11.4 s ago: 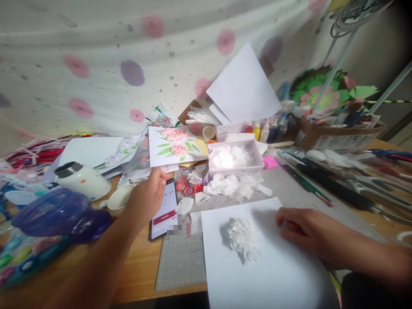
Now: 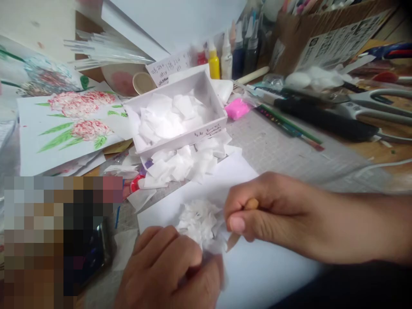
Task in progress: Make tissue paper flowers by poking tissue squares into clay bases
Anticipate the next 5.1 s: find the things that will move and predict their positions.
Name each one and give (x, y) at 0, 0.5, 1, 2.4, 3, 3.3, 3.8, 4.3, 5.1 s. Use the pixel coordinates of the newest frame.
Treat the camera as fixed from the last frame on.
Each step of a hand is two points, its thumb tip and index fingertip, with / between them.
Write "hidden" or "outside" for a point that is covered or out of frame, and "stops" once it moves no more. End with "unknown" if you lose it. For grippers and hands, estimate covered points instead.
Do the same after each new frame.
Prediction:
wooden pencil-like stick: (243, 220) (246, 207) (238, 208) (231, 258) (237, 258) (240, 258) (228, 258) (226, 253) (231, 220)
white tissue square: (218, 254) (223, 268) (233, 272) (209, 249) (213, 248) (217, 241) hidden hidden hidden
left hand: (199, 265)/(207, 277) (207, 274)/(218, 295) (198, 258)/(217, 258) (191, 254)/(194, 251) (191, 237)/(201, 222) (196, 246)/(209, 239) (200, 252)/(217, 244) (200, 252)/(209, 261) (199, 251)/(207, 264)
right hand: (218, 225)/(244, 243) (228, 205)/(247, 228) (225, 210)/(240, 226) (245, 282)/(231, 275) (235, 291)/(239, 288) (275, 305)/(246, 276) (259, 301)/(237, 286) (252, 286)/(236, 282) (212, 205)/(209, 202)

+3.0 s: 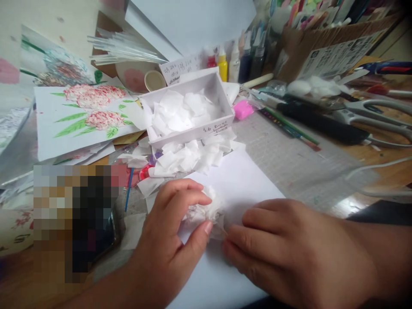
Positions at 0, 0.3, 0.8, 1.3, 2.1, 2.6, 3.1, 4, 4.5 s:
wooden pencil-like stick: (241, 232) (245, 231) (233, 233) (231, 230) (240, 193) (249, 157) (242, 201) (228, 221) (221, 229)
white tissue square: hidden hidden hidden hidden (201, 171) (202, 186) (224, 222) (218, 223) (217, 220)
left hand: (198, 219)/(209, 205) (202, 226)/(215, 219) (206, 232)/(222, 224) (206, 231)/(214, 240) (205, 231)/(212, 242) (204, 231)/(212, 245) stops
right hand: (239, 261)/(240, 263) (275, 264)/(249, 245) (260, 266)/(241, 256) (254, 254)/(240, 252) (220, 188)/(216, 188) (246, 166)/(230, 168) (237, 201)/(239, 209) (237, 252)/(233, 254) (240, 253)/(225, 243)

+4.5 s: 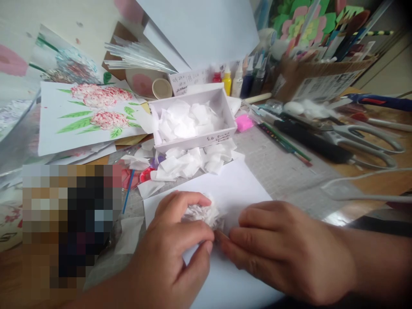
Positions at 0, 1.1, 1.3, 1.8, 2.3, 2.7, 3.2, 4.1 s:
wooden pencil-like stick: (221, 236) (224, 234) (232, 236) (246, 223) hidden hidden hidden hidden
white tissue square: hidden hidden hidden hidden (217, 163) (214, 162) (214, 174) (214, 177)
left hand: (202, 240)/(212, 249) (202, 240)/(211, 249) (203, 238)/(212, 249) (205, 244)/(220, 242) (202, 237)/(216, 243) stops
right hand: (239, 260)/(224, 250) (243, 258)/(228, 251) (253, 260)/(234, 246) (262, 235)/(248, 228) (234, 170)/(231, 175) (229, 168)/(225, 170) (234, 192)/(228, 193) (231, 183)/(223, 183)

